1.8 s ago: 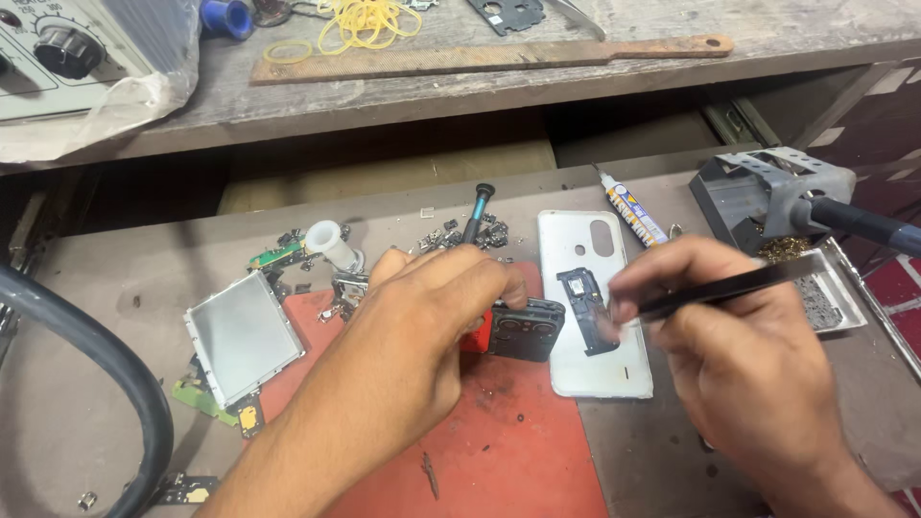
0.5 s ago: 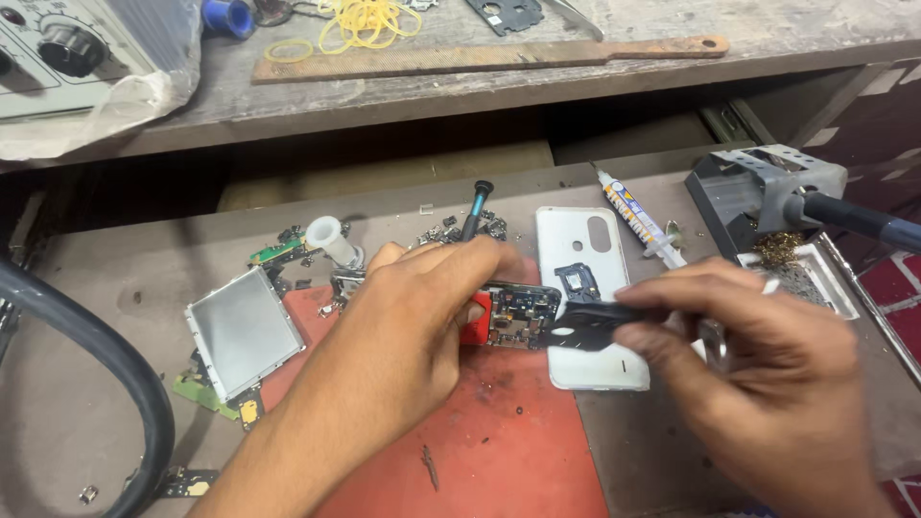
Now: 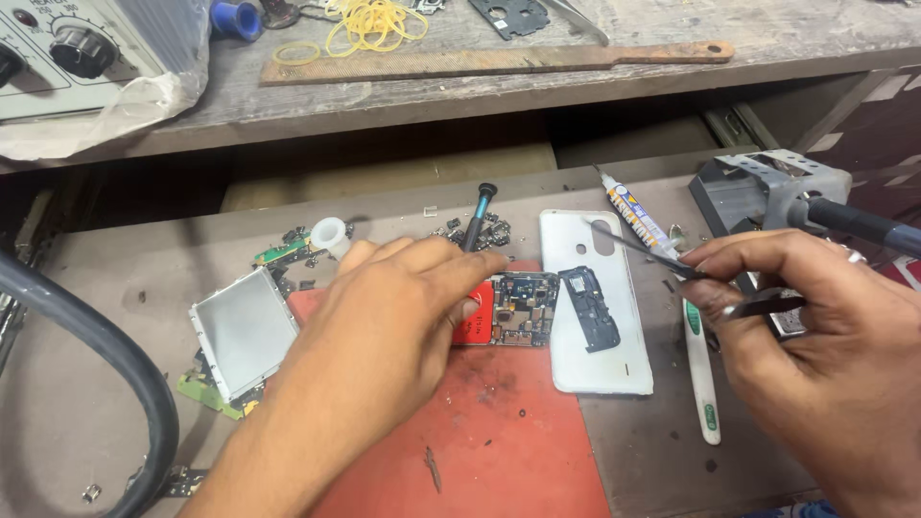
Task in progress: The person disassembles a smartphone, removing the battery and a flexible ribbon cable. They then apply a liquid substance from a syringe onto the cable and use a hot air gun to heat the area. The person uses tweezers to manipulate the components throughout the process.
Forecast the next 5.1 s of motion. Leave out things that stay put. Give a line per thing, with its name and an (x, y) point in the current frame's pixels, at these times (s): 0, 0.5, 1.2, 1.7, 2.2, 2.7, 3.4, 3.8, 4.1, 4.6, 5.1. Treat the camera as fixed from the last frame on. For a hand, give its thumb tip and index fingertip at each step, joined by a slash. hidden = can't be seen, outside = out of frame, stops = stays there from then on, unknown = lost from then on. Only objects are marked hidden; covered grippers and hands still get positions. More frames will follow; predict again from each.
opened smartphone: (489, 309) (473, 290) (505, 369) (474, 368) (474, 341) (465, 344) (467, 342) (467, 345) stops
black tweezers: (748, 307) (654, 347) (635, 369) (650, 259) (693, 205) (619, 225) (548, 241) stops
black plastic motherboard cover: (648, 253) (592, 288) (581, 316) stops
red phone battery: (475, 315) (470, 302) (505, 385) (463, 376) (467, 346) (459, 351) (459, 346) (459, 350) (459, 352) stops
left hand: (455, 310)/(510, 262) (457, 292)/(470, 253) (481, 362)/(479, 330) (439, 341)/(474, 290) (460, 310)/(487, 275) (490, 408)/(481, 279) (498, 406)/(479, 280) (493, 409)/(479, 301) (492, 407)/(480, 309) (491, 412)/(484, 311) (493, 410)/(489, 309)
right hand: (710, 287)/(707, 264) (662, 347)/(632, 301) (562, 357)/(568, 286) (620, 277)/(598, 272) (701, 195)/(651, 207) (598, 248)/(585, 229) (546, 260)/(537, 242) (546, 262)/(535, 246) (541, 263)/(533, 249) stops

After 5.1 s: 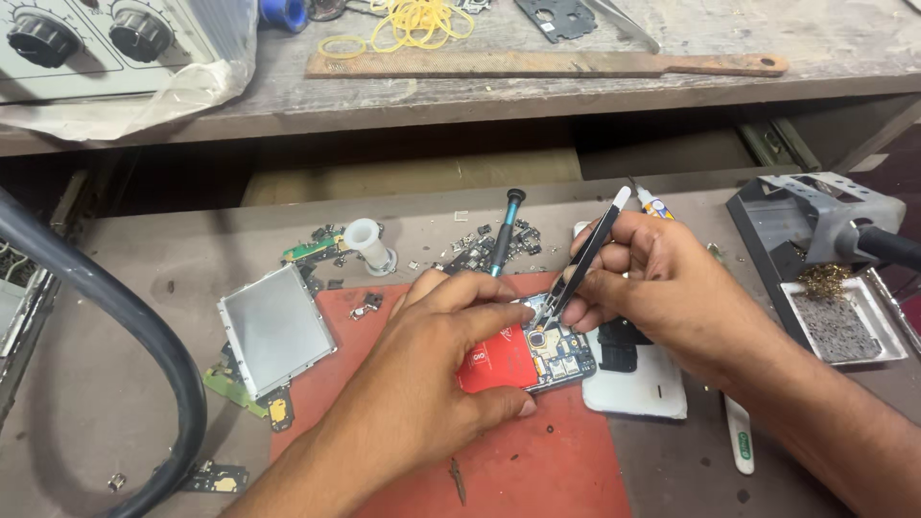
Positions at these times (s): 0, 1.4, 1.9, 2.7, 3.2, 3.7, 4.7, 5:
opened smartphone: (507, 354) (515, 348) (534, 341) (535, 374) (535, 376) (532, 373) (536, 384) (534, 384)
black tweezers: (587, 255) (670, 294) (703, 286) hidden hidden hidden (651, 327) (655, 322)
red phone battery: (497, 361) (505, 358) (529, 355) (538, 390) (538, 391) (535, 388) (540, 398) (538, 399)
left hand: (526, 418)/(526, 314) (518, 409)/(518, 293) (544, 325)/(517, 232) (548, 351)/(530, 286) (548, 355)/(530, 286) (544, 348)/(535, 291) (551, 357)/(543, 292) (550, 359)/(539, 294)
right hand: (578, 274)/(572, 260) (668, 323)/(654, 300) (621, 308)/(616, 292) (562, 331)/(573, 303) (565, 329)/(578, 310) (568, 323)/(587, 318) (580, 332)/(580, 330) (583, 332)/(586, 332)

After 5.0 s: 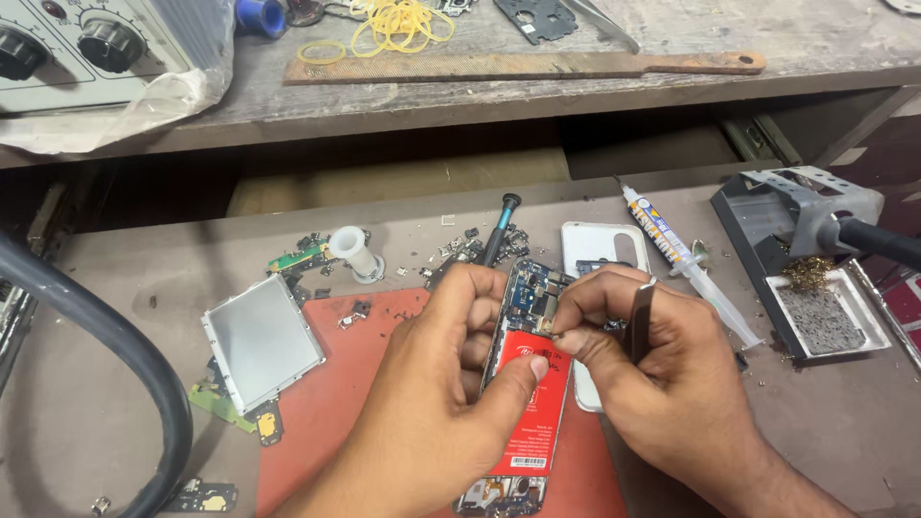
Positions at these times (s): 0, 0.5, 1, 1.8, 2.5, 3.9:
black tweezers: (639, 322) (650, 308) (668, 305) (618, 372) (694, 301) hidden
right hand: (568, 334)/(571, 335) (575, 332)/(569, 328) (630, 321)/(624, 310) (556, 350)/(559, 325) (617, 287)/(616, 284) (639, 288)/(631, 272)

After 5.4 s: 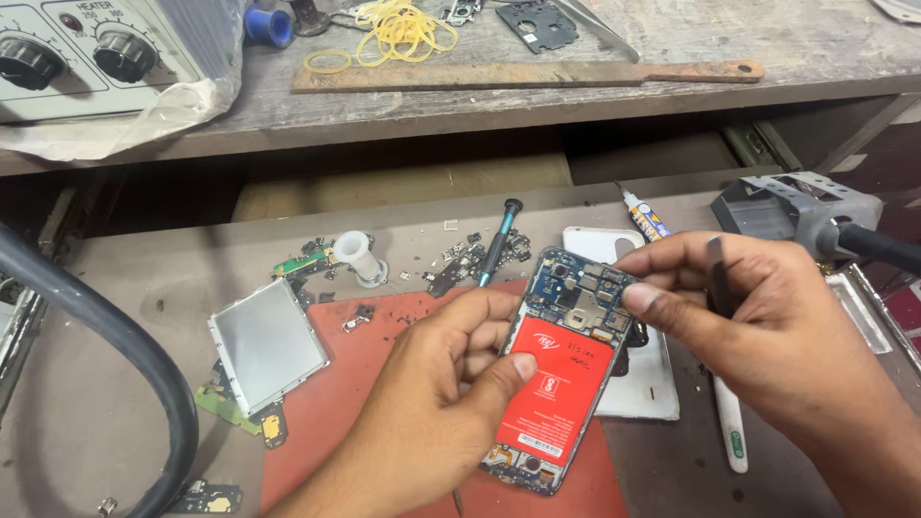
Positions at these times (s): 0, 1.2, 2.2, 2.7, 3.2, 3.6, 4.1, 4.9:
opened smartphone: (558, 371) (517, 298) (513, 306) (532, 338) (521, 346) (521, 349) (523, 352) (535, 359)
black tweezers: (719, 281) (728, 285) (765, 218) (783, 279) (784, 360) (765, 376) (758, 375) (773, 347)
red phone battery: (553, 388) (524, 303) (512, 309) (530, 338) (523, 346) (523, 354) (525, 356) (535, 366)
left hand: (527, 363)/(543, 332) (480, 304)/(441, 233) (526, 325)/(496, 210) (536, 354)/(525, 215) (462, 277)/(528, 220) (461, 276)/(546, 241) (463, 279)/(546, 242) (479, 294)/(564, 250)
right hand: (640, 300)/(622, 280) (643, 284)/(640, 229) (803, 191)/(725, 196) (744, 281)/(797, 237) (705, 332)/(758, 308) (679, 335)/(735, 320) (669, 338)/(713, 319) (668, 333)/(697, 307)

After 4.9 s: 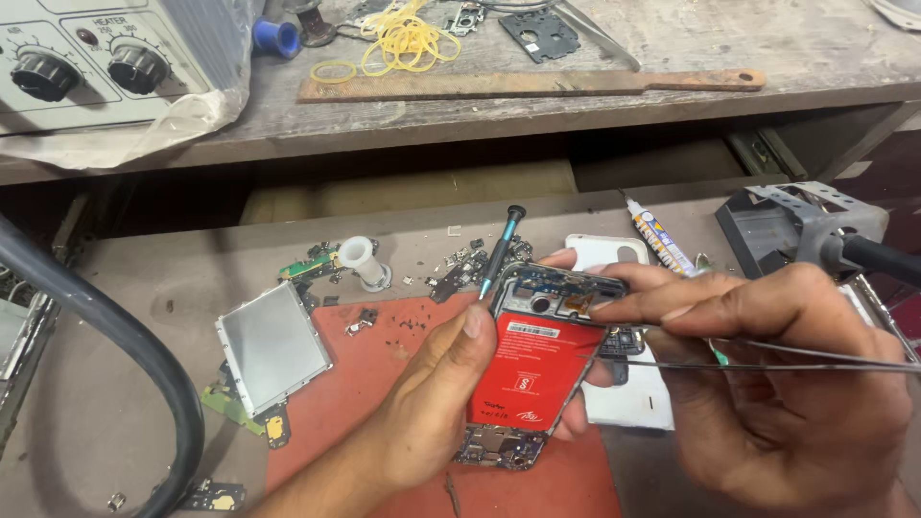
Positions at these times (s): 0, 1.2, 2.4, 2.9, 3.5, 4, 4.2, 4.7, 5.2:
opened smartphone: (532, 367) (539, 373) (509, 352) (510, 356) (526, 376) (572, 300) (561, 314) (539, 342) (537, 369)
black tweezers: (763, 355) (820, 271) (790, 224) (728, 251) (657, 281) (738, 276) (729, 272) (671, 287) (580, 295)
red phone battery: (532, 374) (539, 389) (641, 284) (626, 315) (659, 357) stops
black ribbon cable with orange ends: hidden hidden (507, 345) (510, 345) (530, 362) (569, 299) (566, 311) (539, 334) (537, 367)
left hand: (476, 303)/(561, 260) (491, 311)/(578, 287) (459, 272)/(553, 280) (469, 307)/(528, 263) (496, 349)/(556, 287) (509, 364)/(527, 269) (484, 315)/(471, 239) (474, 302)/(457, 235) (486, 320)/(478, 244)
right hand: (661, 342)/(688, 316) (771, 287)/(800, 259) (703, 237)/(704, 240) (657, 270)/(669, 266) (600, 295)/(582, 274) (686, 270)/(668, 254) (670, 283)/(649, 243) (617, 320)/(621, 298) (560, 313)/(552, 184)

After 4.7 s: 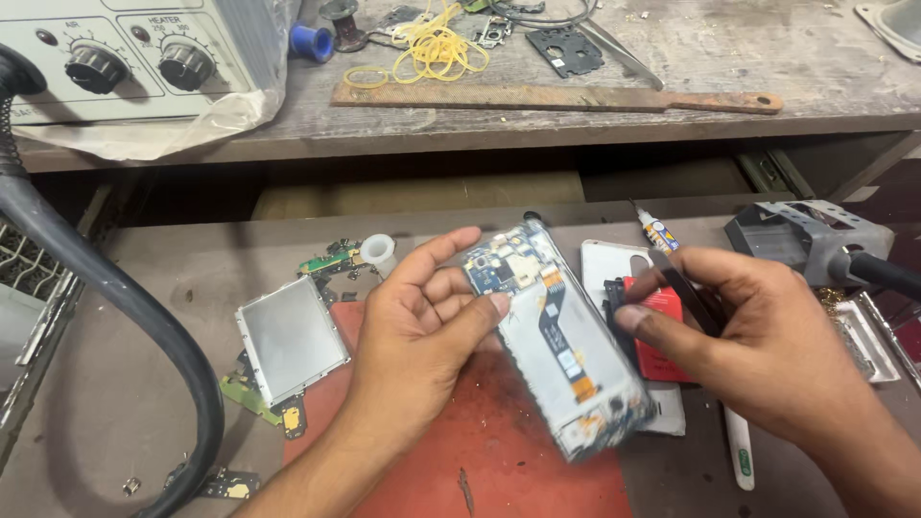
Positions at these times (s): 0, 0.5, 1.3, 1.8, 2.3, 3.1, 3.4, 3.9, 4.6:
opened smartphone: (558, 341) (556, 367) (556, 371) (555, 366) (552, 365) (550, 366) (548, 358) (540, 325) (550, 330)
black tweezers: (688, 295) (604, 297) (577, 325) (581, 320) (580, 320) (619, 329) (670, 359) (703, 367) (676, 393)
black ribbon cable with orange ends: (558, 334) (556, 366) (557, 371) (557, 366) (554, 365) (570, 379) (553, 376) (534, 315) (534, 337)
left hand: (497, 299)/(481, 233) (509, 316)/(502, 243) (510, 319)/(507, 252) (505, 314)/(499, 250) (506, 315)/(497, 250) (501, 312)/(495, 252) (490, 304)/(483, 241) (465, 282)/(454, 226) (469, 284)/(461, 229)
right hand: (633, 324)/(637, 303) (582, 314)/(583, 187) (604, 333)/(563, 205) (599, 328)/(563, 286) (616, 329)/(582, 297) (633, 336)/(616, 299) (621, 374)/(592, 322) (642, 405)/(623, 322) (631, 430)/(618, 394)

